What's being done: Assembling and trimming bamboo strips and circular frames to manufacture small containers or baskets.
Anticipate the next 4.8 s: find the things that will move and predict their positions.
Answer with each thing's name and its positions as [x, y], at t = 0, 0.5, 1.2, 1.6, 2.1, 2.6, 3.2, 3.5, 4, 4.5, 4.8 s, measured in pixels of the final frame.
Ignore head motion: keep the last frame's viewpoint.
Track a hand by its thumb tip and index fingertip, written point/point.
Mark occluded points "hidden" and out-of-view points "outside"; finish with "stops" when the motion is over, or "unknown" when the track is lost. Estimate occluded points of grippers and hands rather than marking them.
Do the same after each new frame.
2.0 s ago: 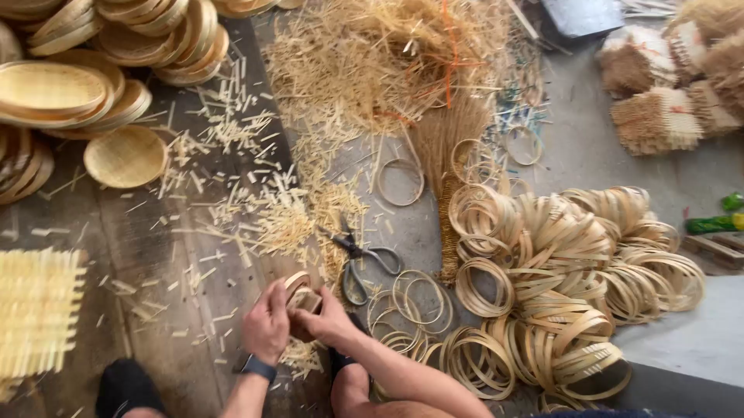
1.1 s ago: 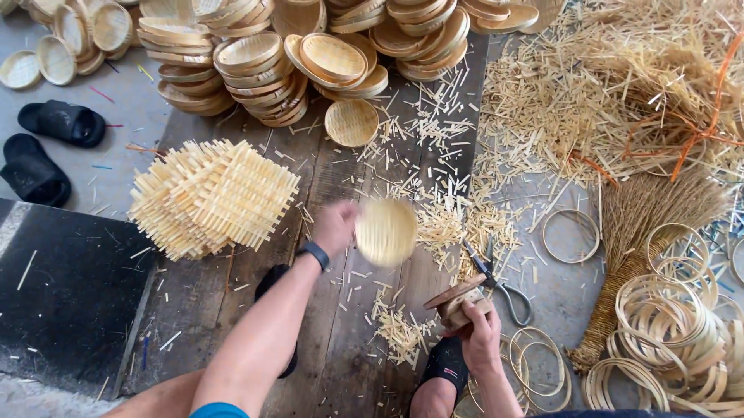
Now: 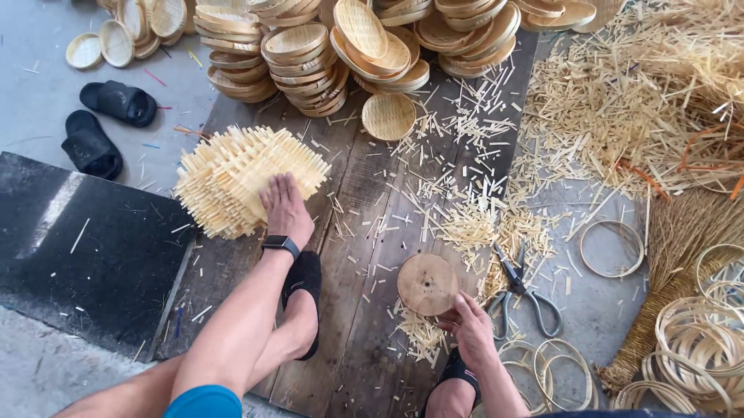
woven bamboo mat: [277, 173] [431, 285] [433, 288] [435, 283] [436, 282] [449, 277] stops
thin curved bamboo rim strip: hidden hidden hidden hidden [558, 373] [528, 359] [470, 359] [469, 314] [460, 327] [456, 330] [459, 311]
left hand: [299, 211]/[283, 172] [409, 319]/[437, 305] [404, 284]/[398, 272] [420, 313]/[418, 312] [422, 317]/[416, 313] [478, 303]/[469, 313] [469, 266]/[455, 307] [434, 257]/[445, 273] [454, 271]/[439, 282] [453, 278]/[436, 286] [443, 254]/[440, 272]
right hand: [458, 297]/[450, 289] [473, 291]/[462, 290] [457, 298]/[464, 295] [459, 294]/[467, 289] [557, 343]/[565, 340] [547, 331]/[548, 325] [482, 320]/[474, 302] [521, 309]/[500, 305] [503, 294]/[503, 317] [479, 287]/[494, 315] [498, 305]/[492, 303]

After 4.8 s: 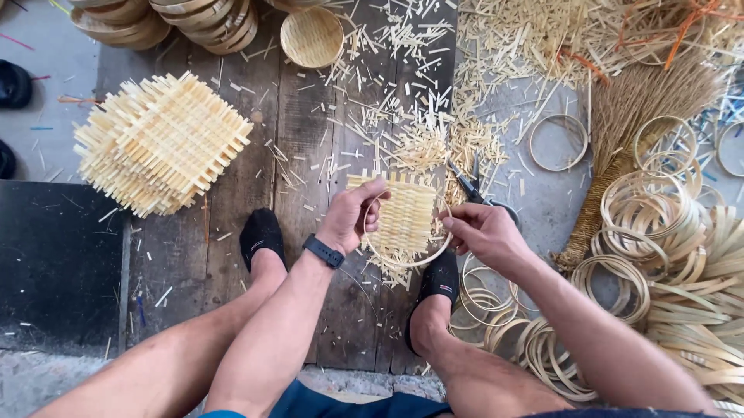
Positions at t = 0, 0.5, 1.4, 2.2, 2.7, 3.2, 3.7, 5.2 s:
woven bamboo mat: [394, 212] [394, 212] [392, 203] [389, 215] [399, 205] [401, 200] [404, 211] [398, 229]
thin curved bamboo rim strip: [407, 237] [393, 212] [395, 201] [398, 212] [404, 208] [401, 205] [400, 215] [395, 231]
left hand: [379, 181]/[380, 201] [366, 201]/[363, 191] [364, 192]/[360, 186] [380, 182]/[385, 174] [398, 175]/[404, 172] [396, 172]/[401, 174] [401, 177]/[398, 179] [382, 198]/[372, 188]
right hand: [445, 221]/[440, 219] [423, 208]/[429, 205] [423, 199]/[430, 193] [414, 209]/[423, 216] [391, 231]/[385, 242] [391, 229]/[390, 232] [427, 202]/[432, 209] [393, 183]/[404, 183]

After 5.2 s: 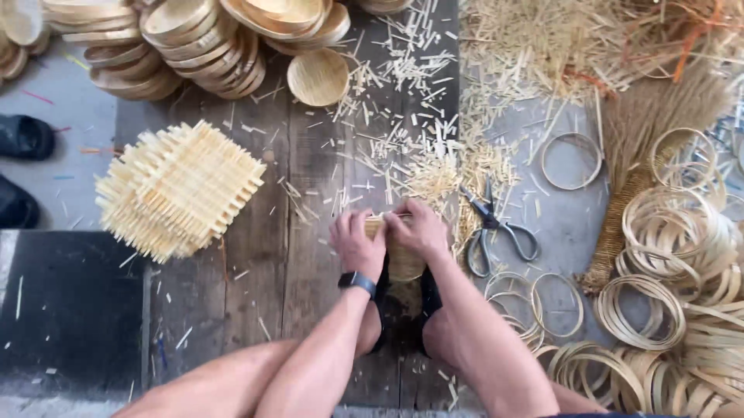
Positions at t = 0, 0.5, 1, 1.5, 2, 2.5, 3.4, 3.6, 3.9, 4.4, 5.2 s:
round wooden mold with block handle: hidden hidden hidden hidden hidden hidden hidden hidden hidden [396, 215] [409, 225]
woven bamboo mat: [399, 248] [393, 237] [383, 235] [383, 242] [382, 244] [384, 279] [404, 229] [399, 224] [391, 214] [399, 205] [408, 205]
thin curved bamboo rim strip: [399, 248] [393, 238] [383, 240] hidden hidden hidden [404, 231] [399, 226] hidden hidden hidden
large metal scissors: [492, 223] [492, 223] [492, 223] [492, 223] [492, 223] [492, 223] [492, 223] [492, 223] [492, 223] [492, 223] [474, 219]
left hand: [383, 217]/[373, 208] [367, 209]/[365, 215] [366, 213]/[364, 215] [359, 209]/[356, 214] [350, 212]/[348, 216] [362, 191]/[361, 190] [412, 190]/[393, 201] [391, 193]/[380, 207] [385, 187]/[377, 203] [402, 205]/[389, 199] [411, 244]/[406, 204]
right hand: [393, 201]/[405, 201] [378, 196]/[394, 199] [384, 201]/[392, 194] [367, 205]/[377, 200] [351, 203]/[363, 199] [382, 194]/[392, 185] [409, 239]/[410, 240] [430, 220]/[422, 228] [408, 206]/[408, 218] [524, 178]/[527, 187] [474, 254]/[494, 233]

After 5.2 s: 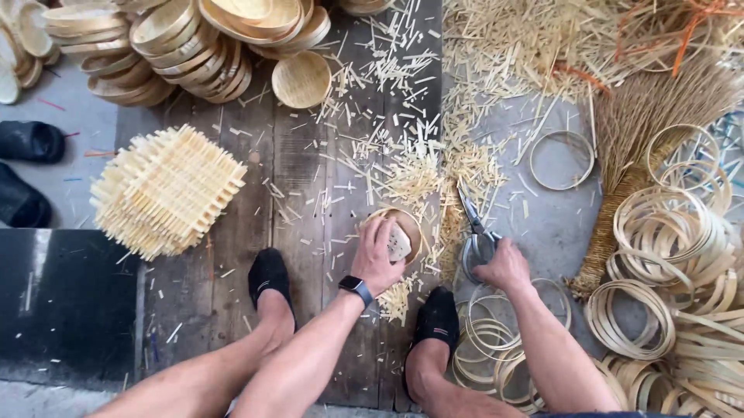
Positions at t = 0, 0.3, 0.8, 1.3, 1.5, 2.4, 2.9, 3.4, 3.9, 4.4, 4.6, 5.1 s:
round wooden mold with block handle: [398, 238] [396, 233] [402, 240] [402, 238] [406, 242] [404, 248] [403, 249] [399, 247] [401, 251] [400, 251] [393, 249] [393, 253]
large metal scissors: [478, 231] [481, 251] [459, 248] [466, 247] [457, 245] [460, 246] [455, 250] [455, 253] [448, 249] [446, 247] [459, 251] [470, 247]
left hand: [401, 258]/[392, 217] [405, 256]/[385, 214] [417, 263]/[398, 217] [409, 256]/[387, 218] [406, 259]/[396, 220] [422, 267]/[414, 230] [413, 265]/[394, 230] [417, 264]/[386, 226] [408, 271]/[395, 229] [407, 267]/[394, 232] [398, 268]/[393, 233] [403, 279]/[400, 243]
right hand: [479, 269]/[503, 246] [471, 264]/[495, 255] [470, 257]/[485, 252] [469, 259]/[492, 251] [461, 257]/[486, 250] [460, 261]/[489, 245] [458, 265]/[486, 248] [459, 267]/[484, 254] [451, 263]/[481, 249] [451, 265]/[475, 250] [475, 260]/[487, 256] [475, 259]/[500, 255]

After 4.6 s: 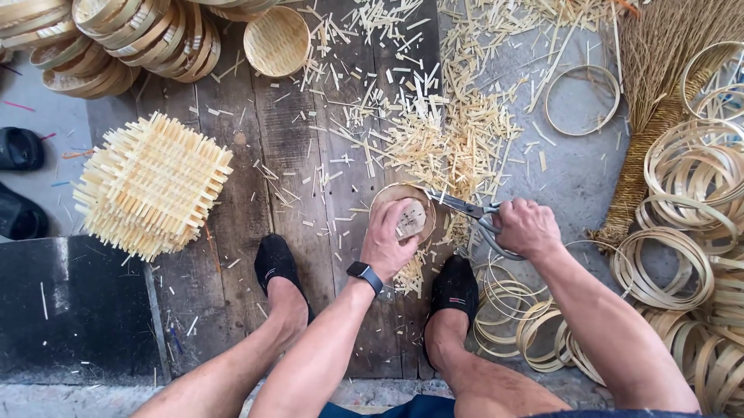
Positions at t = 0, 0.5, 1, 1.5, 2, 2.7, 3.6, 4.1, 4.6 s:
round wooden mold with block handle: [408, 217] [408, 221] [409, 224] [419, 243] [424, 254] hidden hidden hidden hidden
woven bamboo mat: [402, 190] [406, 195] [421, 204] [421, 222] [422, 235] [431, 235] [424, 229] [438, 248] [440, 260]
thin curved bamboo rim strip: hidden hidden hidden [421, 221] [422, 234] [431, 235] [436, 243] [438, 248] hidden
large metal scissors: [478, 212] [491, 207] [497, 199] [507, 180] stops
left hand: [414, 236]/[407, 200] [421, 248]/[416, 211] [424, 243]/[408, 199] [412, 230]/[415, 216] [408, 248]/[417, 235] [401, 214]/[401, 209] [415, 190]/[414, 195] [418, 215]/[422, 210] [442, 236]/[449, 226]
right hand: [496, 220]/[508, 214] [495, 219]/[522, 212] [501, 219]/[526, 210] [443, 236]/[446, 211] [446, 242]/[447, 226] [458, 235]/[462, 233] [422, 188]/[431, 196] [446, 240]/[460, 225] [445, 255]/[463, 242]

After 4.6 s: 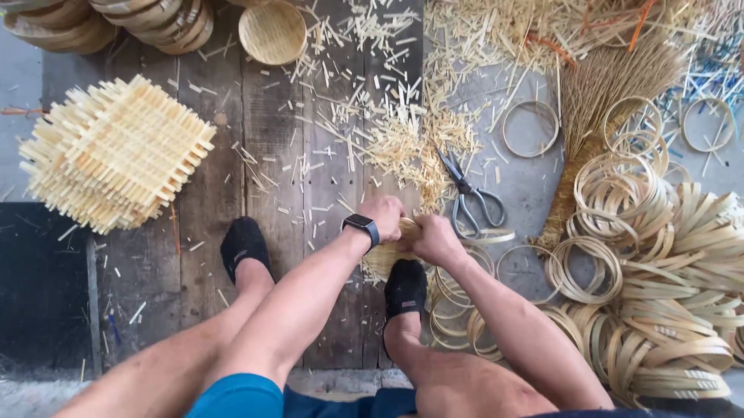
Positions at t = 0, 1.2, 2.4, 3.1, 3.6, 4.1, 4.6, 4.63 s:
woven bamboo mat: [392, 250] [410, 232] [409, 222] [403, 237] [377, 205] [383, 206] [337, 191] [339, 191]
thin curved bamboo rim strip: hidden hidden [409, 222] [403, 237] [375, 205] [386, 207] [337, 191] [339, 191]
left hand: [394, 227]/[401, 218] [415, 204]/[427, 192] [405, 205]/[402, 190] [399, 210]/[406, 200] [364, 177]/[382, 182] [367, 184]/[379, 177] [296, 170]/[319, 167] [297, 169]/[320, 166]
right hand: [399, 244]/[414, 232] [415, 227]/[435, 212] [415, 232]/[428, 213] [411, 228]/[426, 205] [403, 235]/[408, 224] [394, 222]/[415, 198] [408, 205]/[419, 181] [407, 205]/[417, 181]

